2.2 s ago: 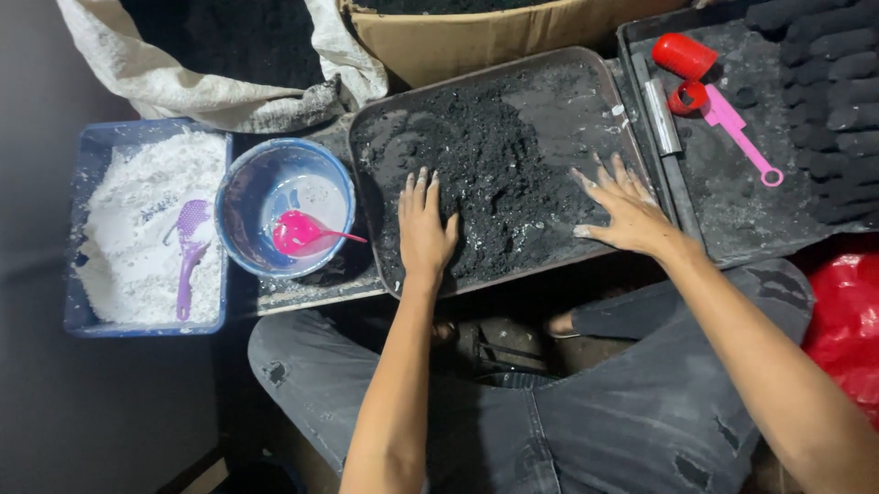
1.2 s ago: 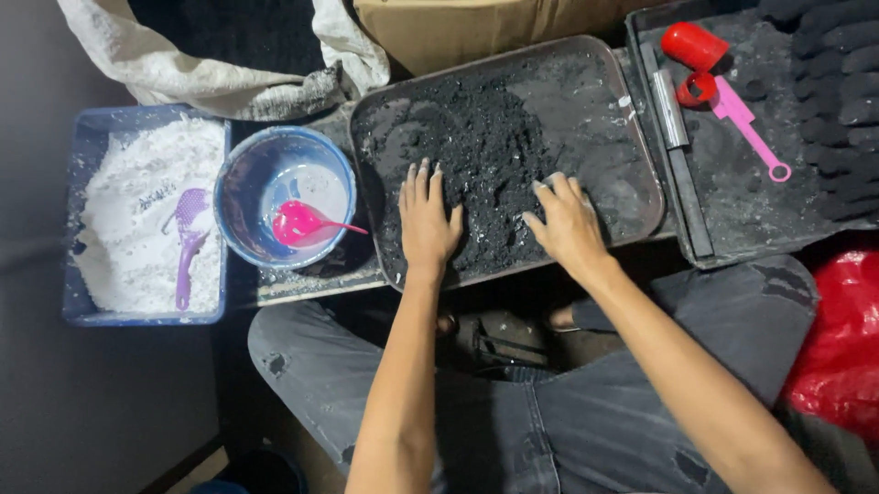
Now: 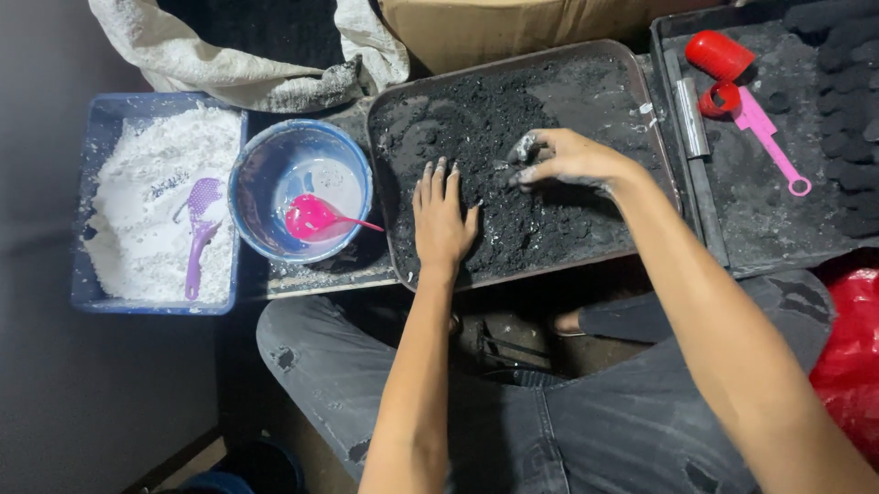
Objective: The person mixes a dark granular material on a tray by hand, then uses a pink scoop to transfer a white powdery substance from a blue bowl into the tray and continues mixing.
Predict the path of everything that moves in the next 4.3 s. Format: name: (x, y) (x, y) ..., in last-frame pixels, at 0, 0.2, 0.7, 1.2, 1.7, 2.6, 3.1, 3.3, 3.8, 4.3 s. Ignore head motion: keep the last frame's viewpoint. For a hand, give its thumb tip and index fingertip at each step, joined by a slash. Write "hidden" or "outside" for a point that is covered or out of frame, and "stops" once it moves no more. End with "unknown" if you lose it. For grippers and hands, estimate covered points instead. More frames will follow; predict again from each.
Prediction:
right hand: (523, 182)/(515, 160) (517, 163)/(508, 156) (507, 152)/(504, 149) (513, 148)/(512, 167) (506, 170)/(512, 121) (497, 162)/(503, 153) (580, 237)/(575, 181) (559, 214)/(565, 162) (534, 248)/(532, 217) (509, 201)/(520, 207)

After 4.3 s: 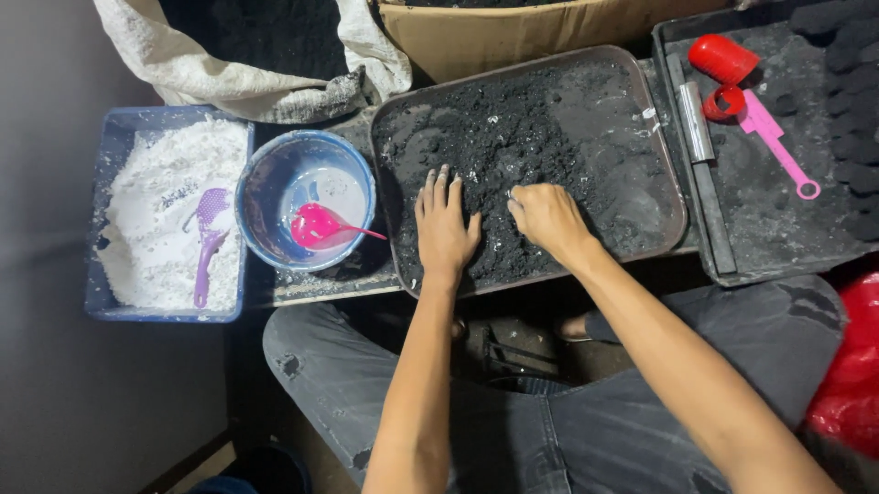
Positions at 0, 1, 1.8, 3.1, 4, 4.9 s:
right hand: (510, 208)/(521, 213) (477, 191)/(473, 164) (498, 141)/(501, 142) (487, 172)/(496, 173) (499, 226)/(489, 156) (483, 158)/(484, 138)

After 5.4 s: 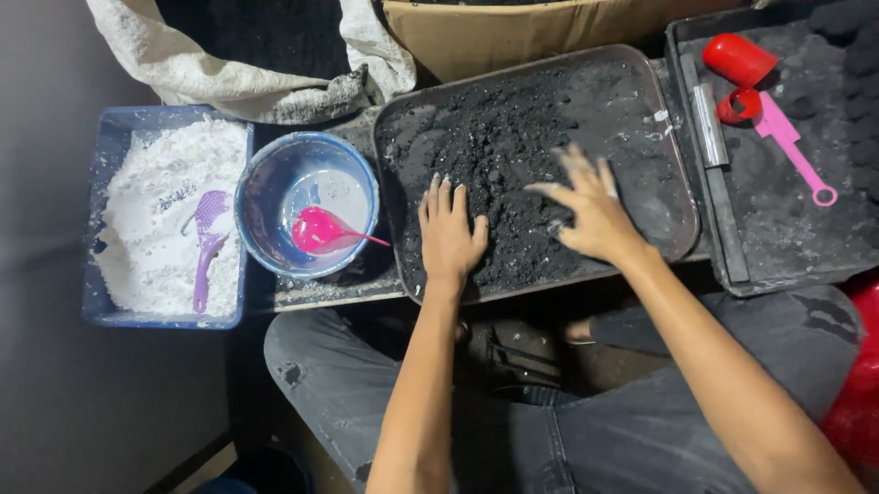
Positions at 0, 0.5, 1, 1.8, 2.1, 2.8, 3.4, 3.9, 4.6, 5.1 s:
pile of dark granular material: (503, 178) (496, 178) (492, 179) (499, 177) (498, 176) (489, 179) (487, 176) (495, 181) (477, 177) (467, 188)
left hand: (483, 221)/(463, 190) (484, 221)/(463, 190) (484, 221)/(463, 190) (483, 220)/(462, 189) (484, 220)/(463, 189) (485, 220)/(464, 190) (483, 218)/(464, 189) (483, 219)/(463, 189) (483, 218)/(462, 188) (507, 168)/(481, 148)
right hand: (556, 229)/(531, 186) (483, 175)/(489, 128) (505, 184)/(509, 187) (520, 231)/(508, 182) (542, 220)/(552, 161) (502, 195)/(507, 180) (509, 226)/(501, 190) (545, 168)/(571, 127) (500, 213)/(502, 173) (509, 218)/(512, 178)

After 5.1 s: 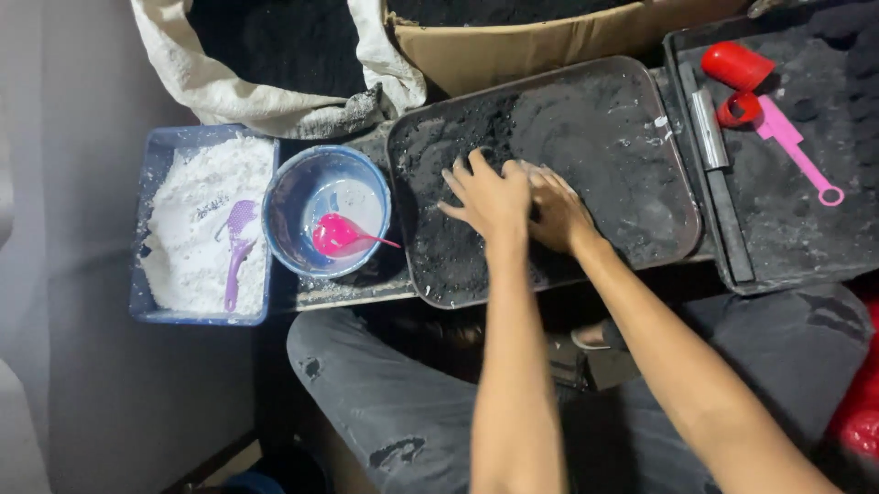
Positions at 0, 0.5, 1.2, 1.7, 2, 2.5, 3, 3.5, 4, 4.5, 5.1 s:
pile of dark granular material: (474, 192) (495, 184) (511, 186) (512, 185) (508, 184) (506, 184) (508, 182) (507, 189) (515, 181) stops
left hand: (509, 173)/(485, 155) (488, 253)/(474, 206) (535, 146)/(519, 116) (529, 194)/(518, 165) (513, 199)/(510, 159) (509, 170)/(512, 145) (496, 169)/(500, 141) (515, 137)/(523, 125) (532, 144)/(526, 141) (504, 189)/(505, 169) (518, 230)/(510, 202)
right hand: (514, 220)/(516, 182) (513, 216)/(517, 178) (542, 180)/(545, 155) (548, 176)/(551, 154) (546, 175)/(552, 151) (551, 176)/(556, 149) (547, 176)/(553, 153) (547, 175)/(551, 155) (549, 176)/(553, 153) (548, 178)/(553, 157) (546, 181)/(550, 161)

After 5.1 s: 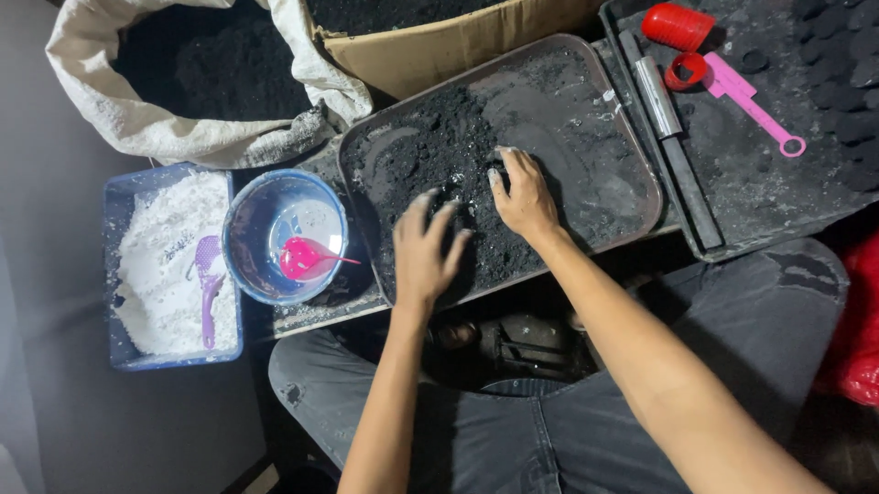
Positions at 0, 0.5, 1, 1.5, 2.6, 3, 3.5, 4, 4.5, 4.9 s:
left hand: (467, 230)/(455, 204) (476, 198)/(465, 195) (463, 217)/(459, 208) (469, 190)/(461, 193) (448, 224)/(430, 205) (475, 274)/(402, 236) (469, 218)/(428, 170) (422, 220)/(380, 201) (421, 228)/(383, 212) (428, 252)/(395, 237)

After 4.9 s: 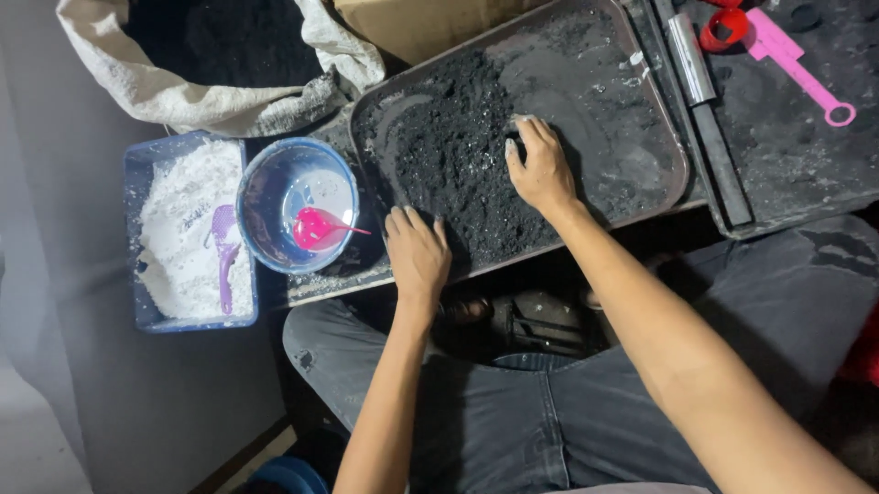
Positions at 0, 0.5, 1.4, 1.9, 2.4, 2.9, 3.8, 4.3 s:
left hand: (439, 223)/(405, 207) (426, 242)/(410, 225) (435, 257)/(412, 248) (429, 277)/(423, 269) (455, 271)/(453, 267) (467, 259)/(436, 211) (507, 225)/(445, 153) (464, 193)/(468, 132)

